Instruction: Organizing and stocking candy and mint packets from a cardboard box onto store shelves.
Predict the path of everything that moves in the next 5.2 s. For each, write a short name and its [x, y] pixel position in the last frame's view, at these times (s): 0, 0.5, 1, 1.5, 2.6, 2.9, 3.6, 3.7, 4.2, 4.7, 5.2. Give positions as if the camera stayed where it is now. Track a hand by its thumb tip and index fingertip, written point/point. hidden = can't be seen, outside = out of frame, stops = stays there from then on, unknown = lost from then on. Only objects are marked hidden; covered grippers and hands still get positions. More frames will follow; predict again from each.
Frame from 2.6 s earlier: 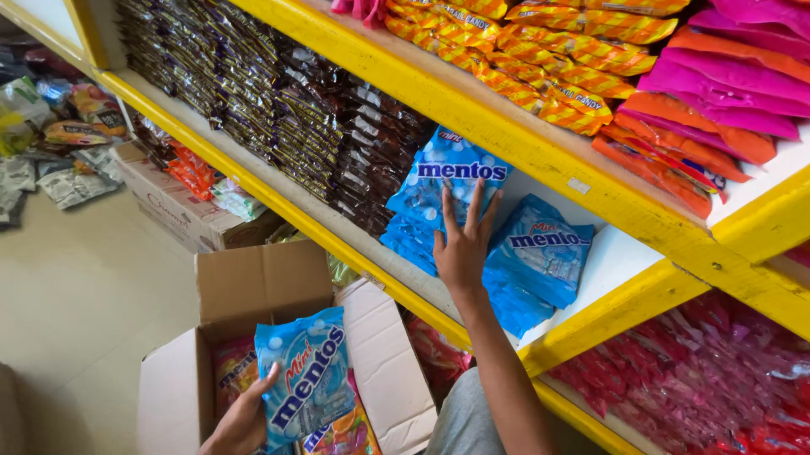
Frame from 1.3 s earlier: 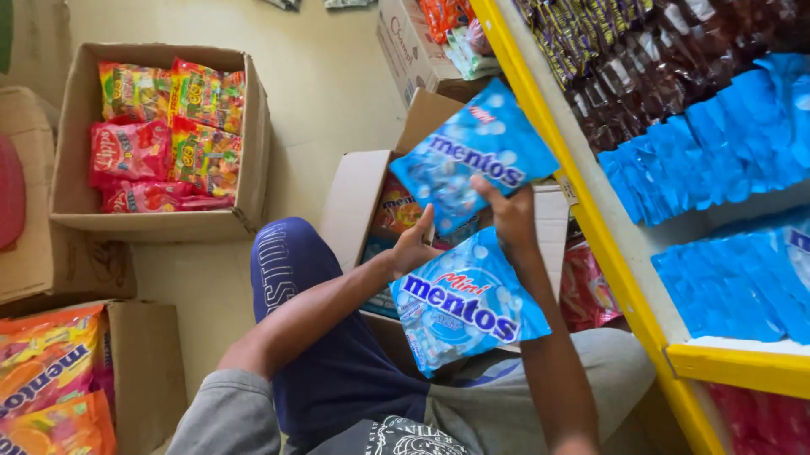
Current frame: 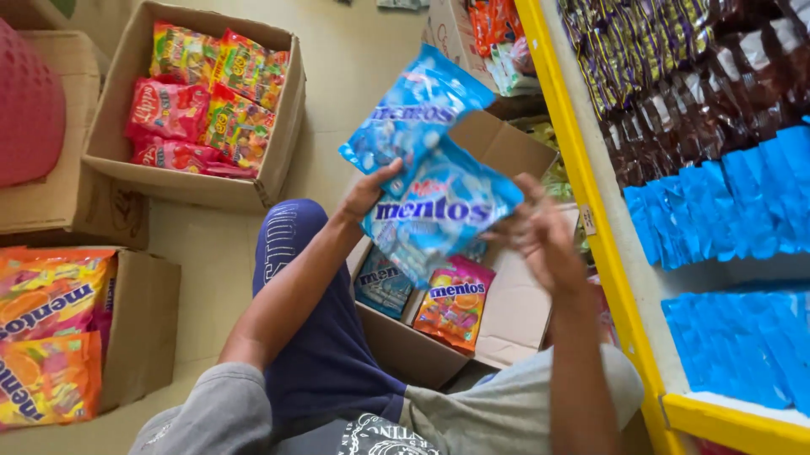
blue mint Mentos bag: [413, 114] [396, 100] [405, 114] [428, 125] [514, 241] [617, 238] outside outside outside outside outside
blue Mini Mentos bag: [443, 210] [472, 177] [508, 183] [499, 191] [540, 315] stops
left hand: [399, 161]/[426, 155] [386, 131]/[404, 119] [406, 169]/[419, 151] [415, 178]/[437, 164] [461, 273]/[478, 257] [504, 236]/[511, 241] outside/[790, 145] outside/[799, 145] outside outside outside
right hand: [533, 212]/[516, 174] [474, 200]/[478, 184] [510, 207]/[509, 188] [491, 222]/[499, 198] [531, 271]/[547, 256] [634, 276]/[653, 252] outside outside outside outside outside

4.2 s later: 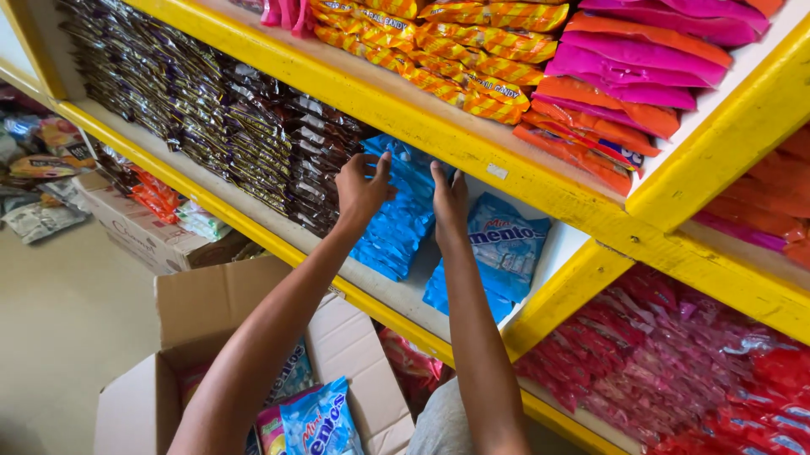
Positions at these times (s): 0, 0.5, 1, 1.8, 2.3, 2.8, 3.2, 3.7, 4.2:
blue Mini Mentos bag: [321, 425] [321, 425] [321, 425] [321, 425] [321, 417] [331, 403] [330, 402] [317, 380] [311, 374]
left hand: [390, 154]/[382, 165] [396, 184]/[374, 142] [407, 196]/[391, 149] [240, 362]/[247, 355] [291, 438]/[277, 423] [302, 418]/[285, 408] [309, 414]/[301, 428] [302, 383]/[300, 377] [291, 378]/[308, 377]
right hand: [436, 163]/[457, 150] [449, 156]/[454, 147] [466, 161]/[457, 150] [403, 220]/[416, 203] [333, 392]/[347, 353] [349, 402]/[359, 376] [344, 399]/[349, 389] [334, 377]/[327, 369] [317, 376]/[317, 362]

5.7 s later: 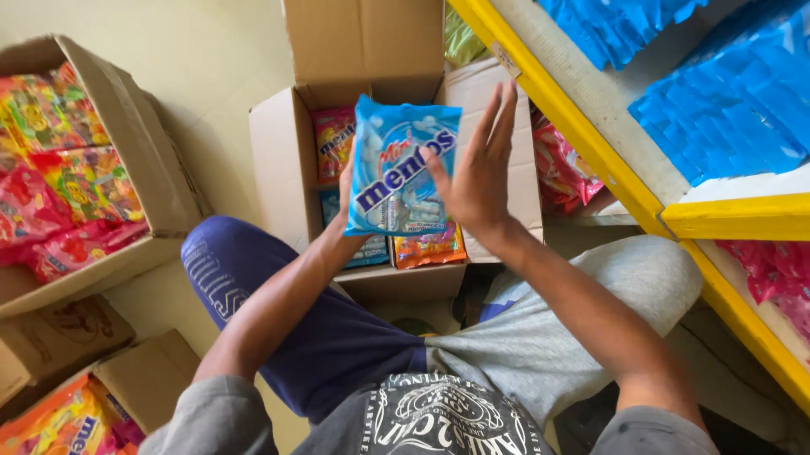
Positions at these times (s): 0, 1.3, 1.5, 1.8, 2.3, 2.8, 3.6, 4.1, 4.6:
blue Mini Mentos bag: [402, 169] [391, 187] [409, 207] [438, 238] [480, 223] [717, 76] [779, 34] [807, 27] outside
left hand: [356, 137]/[406, 129] [342, 134]/[371, 139] [375, 158]/[398, 167] [410, 209]/[423, 215] [442, 181]/[461, 186] [607, 67]/[630, 27] [731, 35]/[690, 11] [742, 42]/outside [742, 41]/outside
right hand: [425, 146]/[502, 95] [424, 219]/[424, 167] [449, 237]/[452, 186] [473, 268]/[482, 224] [517, 265]/[526, 215] [713, 154]/[803, 97] [735, 99]/[712, 81] [647, 125]/[761, 70] [628, 122]/[731, 79]

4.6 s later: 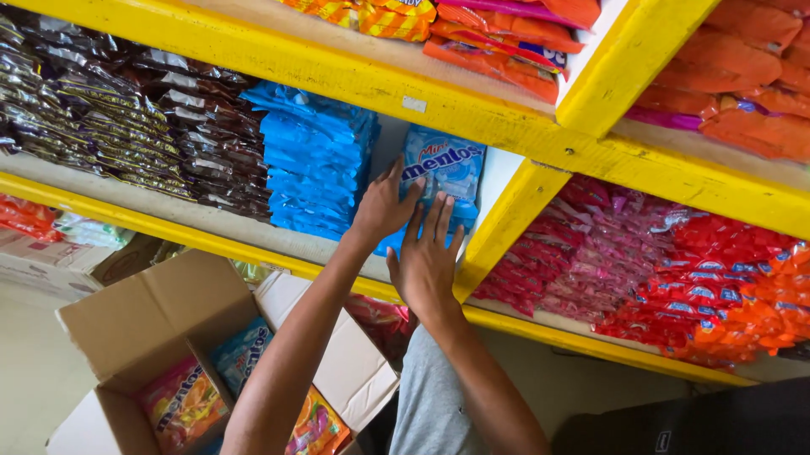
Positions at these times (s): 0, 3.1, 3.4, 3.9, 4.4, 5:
blue Mini Mentos bag: hidden [206, 433] [201, 436] [221, 425] [200, 429] [184, 434]
left hand: [420, 182]/[399, 155] [223, 371]/[203, 369] [223, 374]/[202, 368] [217, 380]/[198, 373] [215, 383]/[196, 374] [217, 382]/[218, 384]
right hand: [393, 247]/[422, 204] [253, 441]/[263, 404] [248, 436]/[259, 392] [247, 425]/[251, 408] [258, 416]/[253, 389] [288, 411]/[287, 372]

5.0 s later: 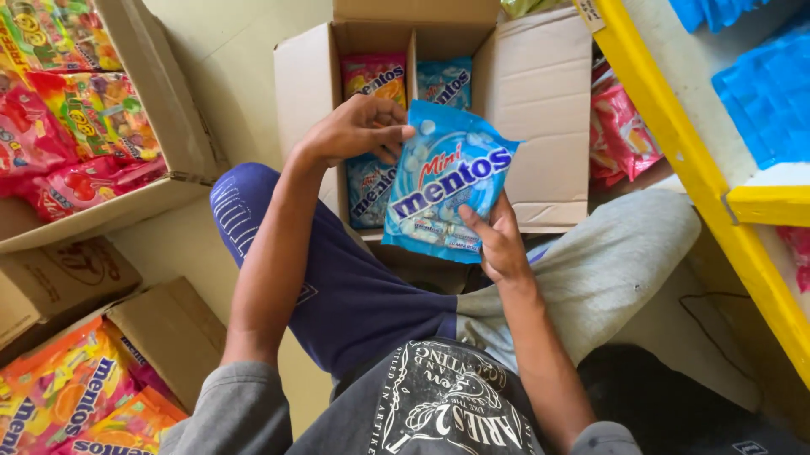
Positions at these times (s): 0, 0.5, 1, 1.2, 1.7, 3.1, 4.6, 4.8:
blue Mini Mentos bag: [447, 182] [448, 166] [469, 158] [475, 160] [481, 170] [768, 95] outside outside
left hand: [411, 130]/[405, 132] [410, 102]/[418, 114] [437, 173]/[439, 103] [440, 176]/[444, 105] [446, 187]/[455, 124] [645, 95]/[661, 25] outside outside
right hand: [461, 209]/[473, 169] [458, 225]/[468, 174] [468, 215]/[483, 172] [471, 216]/[485, 176] [477, 220]/[491, 188] [691, 176]/[794, 123] outside outside

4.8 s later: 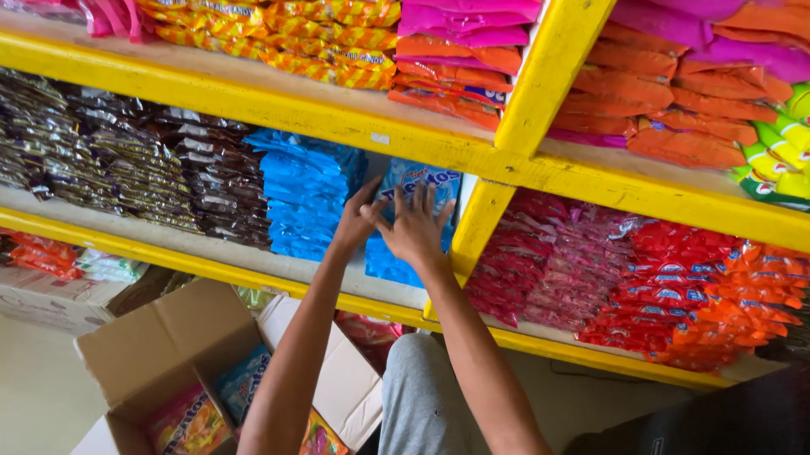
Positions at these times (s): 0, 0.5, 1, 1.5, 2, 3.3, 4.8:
blue Mini Mentos bag: outside outside outside outside outside [219, 447] [214, 445]
left hand: [384, 199]/[379, 179] [364, 199]/[376, 197] [355, 233]/[350, 213] [245, 400]/[242, 397] [207, 421]/[183, 435] [203, 400]/[184, 411] [207, 401]/[192, 409]
right hand: [368, 212]/[395, 181] [370, 195]/[399, 178] [367, 243]/[388, 204] [301, 353]/[298, 313] [258, 449]/[263, 420] outside/[290, 424] outside/[265, 453]

